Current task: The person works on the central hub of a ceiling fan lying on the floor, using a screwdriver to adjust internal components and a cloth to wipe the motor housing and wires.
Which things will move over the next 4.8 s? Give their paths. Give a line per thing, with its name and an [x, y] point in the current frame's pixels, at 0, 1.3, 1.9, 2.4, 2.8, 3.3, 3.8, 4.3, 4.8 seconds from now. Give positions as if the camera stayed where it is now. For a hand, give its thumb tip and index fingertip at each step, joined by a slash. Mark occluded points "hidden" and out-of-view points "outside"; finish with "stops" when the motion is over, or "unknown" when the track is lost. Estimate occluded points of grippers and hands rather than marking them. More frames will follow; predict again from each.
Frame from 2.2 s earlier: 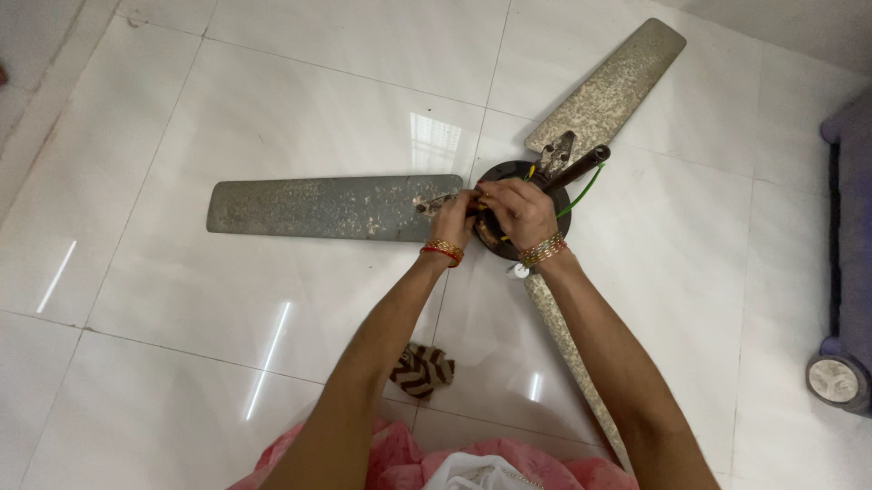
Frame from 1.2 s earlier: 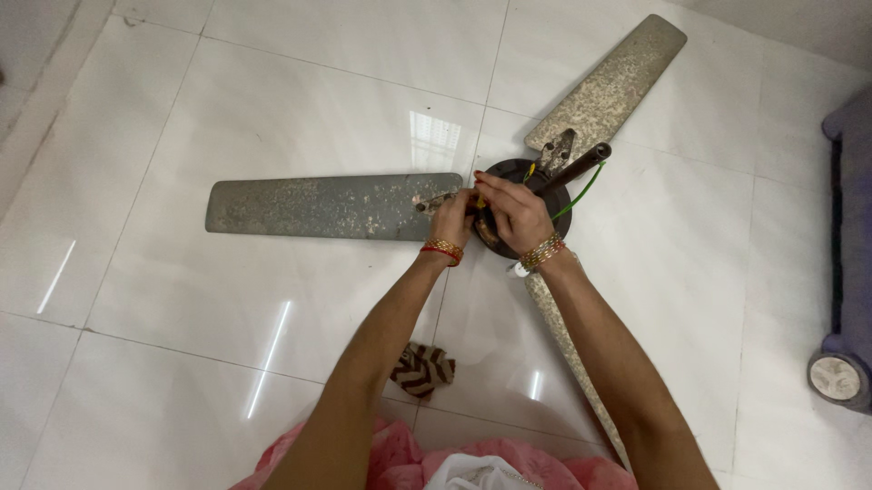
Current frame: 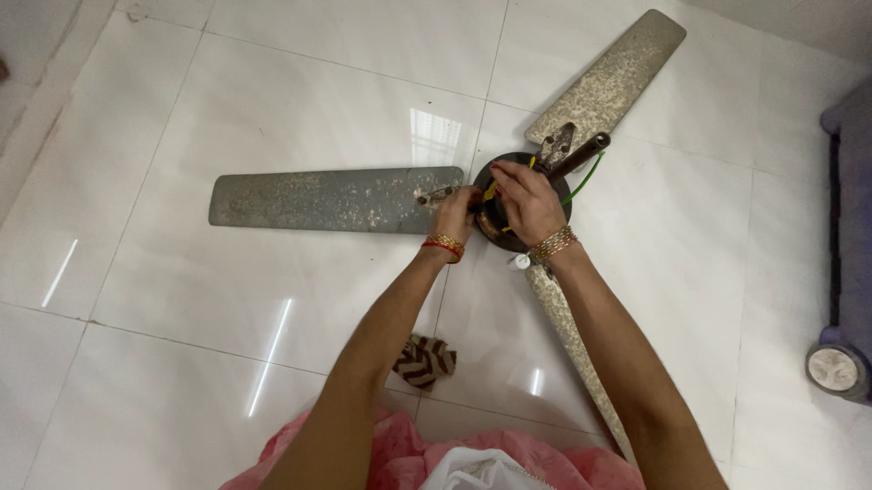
yellow screwdriver: [489, 193] [486, 193] [487, 193] [495, 173] [492, 175] [493, 174] [490, 170] [485, 175] [487, 168]
left hand: [469, 214]/[476, 189] [465, 250]/[475, 210] [463, 249]/[476, 211] [468, 236]/[472, 195] [472, 237]/[478, 193] [473, 238]/[478, 193] [472, 237]/[479, 193] [471, 228]/[476, 188] [483, 172]/[487, 163]
right hand: [503, 189]/[494, 169] [498, 185]/[487, 167] [490, 185]/[492, 171] [519, 174]/[504, 149] [516, 174]/[499, 150] [515, 175]/[497, 150] [516, 170]/[494, 139] [500, 169]/[483, 150] [507, 170]/[489, 151]

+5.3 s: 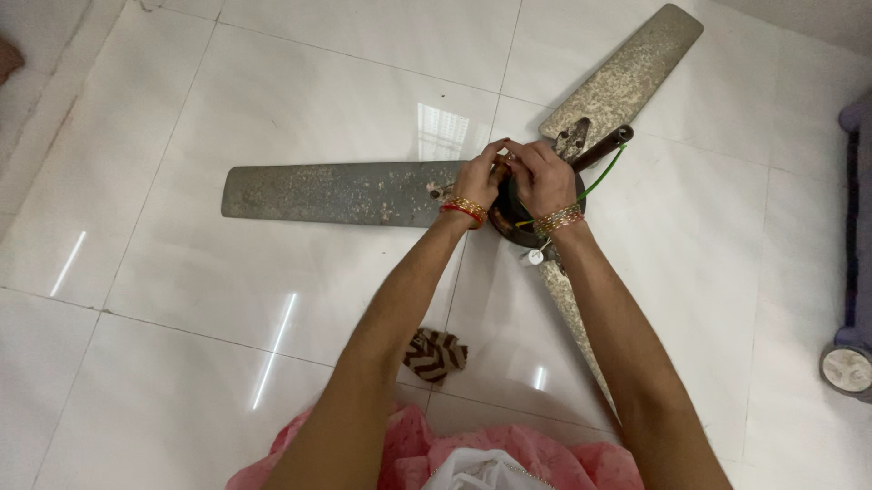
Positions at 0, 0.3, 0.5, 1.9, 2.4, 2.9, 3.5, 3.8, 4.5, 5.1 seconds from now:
yellow screwdriver: [501, 158] [498, 160] [499, 164] [498, 171] [497, 168] [497, 170] [496, 172] [479, 209] [478, 272] [487, 271]
brown striped cloth: [435, 355] [435, 355] [435, 355] [435, 355] [435, 355] [435, 355] [435, 355] [435, 355] [435, 355] [444, 288]
left hand: [495, 176]/[505, 141] [497, 170]/[496, 127] [505, 172]/[502, 128] [500, 176]/[499, 125] [492, 176]/[495, 130] [489, 181]/[495, 131] [477, 188]/[483, 150] [448, 212]/[463, 194] [434, 278]/[443, 272] [439, 266]/[448, 265]
right hand: [511, 158]/[508, 142] [509, 165]/[501, 150] [507, 164]/[510, 156] [507, 170]/[509, 158] [508, 170]/[501, 154] [507, 173]/[499, 163] [510, 171]/[513, 155] [505, 206]/[504, 195] [441, 317]/[443, 293] [463, 291]/[453, 271]

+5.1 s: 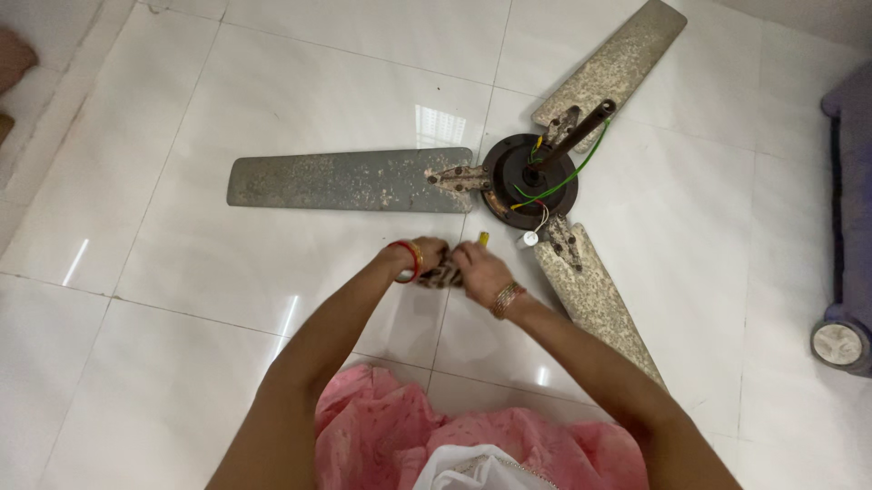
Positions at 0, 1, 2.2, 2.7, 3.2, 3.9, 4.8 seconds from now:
brown striped cloth: [444, 269] [492, 167] [536, 229] [561, 229] [565, 201] [532, 223] [551, 188]
white cylindrical capacitor: [527, 240] [527, 240] hidden hidden [529, 219] [514, 199] hidden
left hand: [440, 257]/[449, 255] [467, 199]/[480, 188] [497, 227]/[501, 222] [519, 236]/[521, 231] [517, 201]/[520, 197] [501, 180]/[505, 178] [506, 186]/[511, 181]
right hand: [464, 278]/[453, 259] [513, 194]/[500, 173] [544, 238]/[530, 230] [548, 258]/[542, 251] [549, 227]/[535, 217] [536, 244]/[533, 232] [547, 198]/[561, 170]

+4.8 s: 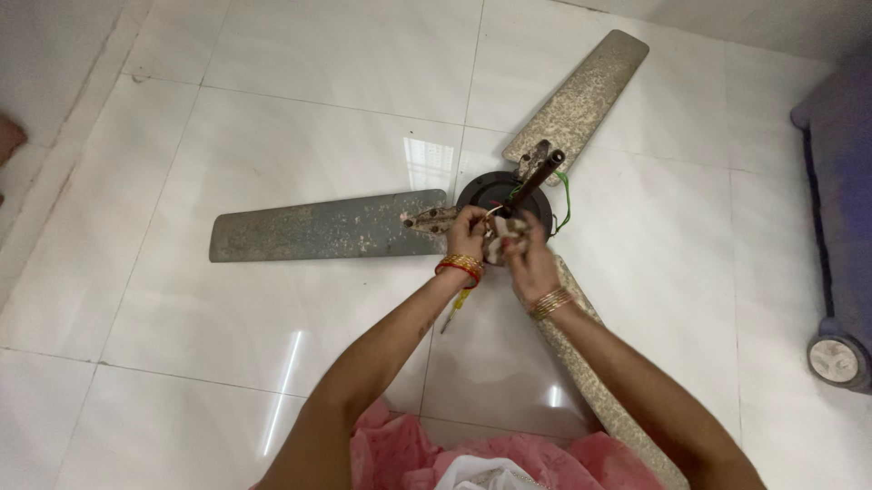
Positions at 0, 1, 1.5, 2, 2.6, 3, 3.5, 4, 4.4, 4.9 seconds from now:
brown striped cloth: [505, 238] [507, 226] [516, 234] [517, 247] [512, 245] [512, 252] [525, 233] [521, 245] [522, 231] [539, 215]
white cylindrical capacitor: hidden hidden [488, 245] [496, 266] [495, 267] [495, 267] [499, 281] [503, 296] [507, 307] [499, 309]
left hand: [482, 225]/[486, 220] [492, 227]/[495, 217] [482, 228]/[487, 214] [498, 247]/[503, 233] [498, 243]/[498, 237] [494, 248]/[496, 248] [505, 276]/[503, 271] [500, 282]/[498, 282] [515, 292]/[509, 287] [511, 298]/[507, 291]
right hand: [518, 237]/[529, 209] [513, 230]/[518, 211] [514, 248]/[513, 227] [520, 253]/[519, 240] [512, 262]/[517, 256] [513, 264]/[521, 253] [523, 239]/[518, 234] [522, 254]/[517, 249] [512, 229]/[510, 223] [536, 215]/[537, 206]

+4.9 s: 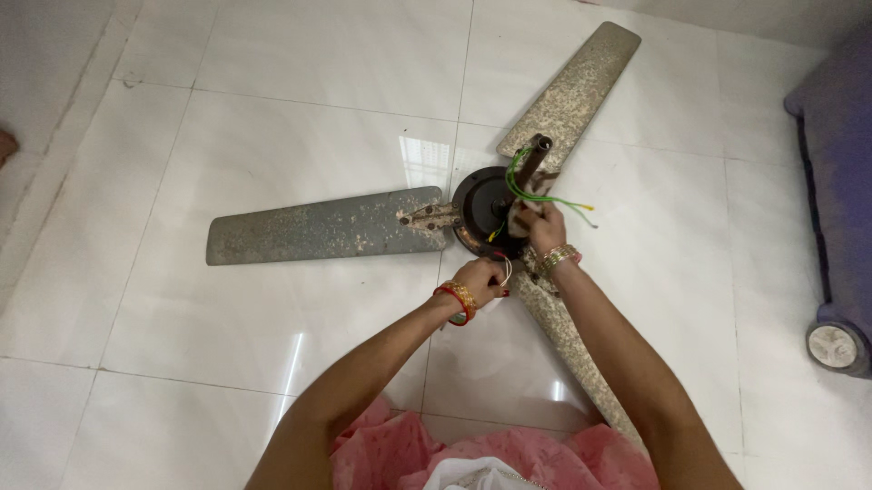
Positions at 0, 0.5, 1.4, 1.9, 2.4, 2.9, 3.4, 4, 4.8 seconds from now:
brown striped cloth: [529, 208] [504, 232] [532, 216] [543, 194] [533, 195] [488, 263] [475, 303] [471, 242] [478, 273]
white cylindrical capacitor: [490, 305] [492, 308] [483, 282] [476, 265] [476, 265] hidden hidden hidden [474, 288]
green wires: [525, 193] [525, 193] [525, 193] [509, 215] [507, 223] [510, 171] [496, 187] [493, 203] [497, 221]
left hand: [503, 294]/[498, 287] [503, 291]/[497, 286] [484, 209]/[473, 180] [508, 219]/[507, 220] [509, 235]/[511, 223] [510, 223]/[513, 213] [494, 204]/[492, 202] [440, 196]/[466, 205] [441, 226]/[467, 228]
right hand: [525, 209]/[527, 200] [500, 241]/[500, 233] [520, 231]/[537, 215] [546, 199]/[535, 196] [531, 188]/[522, 185] [488, 255]/[489, 245] [489, 294]/[489, 292] [477, 272]/[484, 229] [478, 286]/[479, 264]

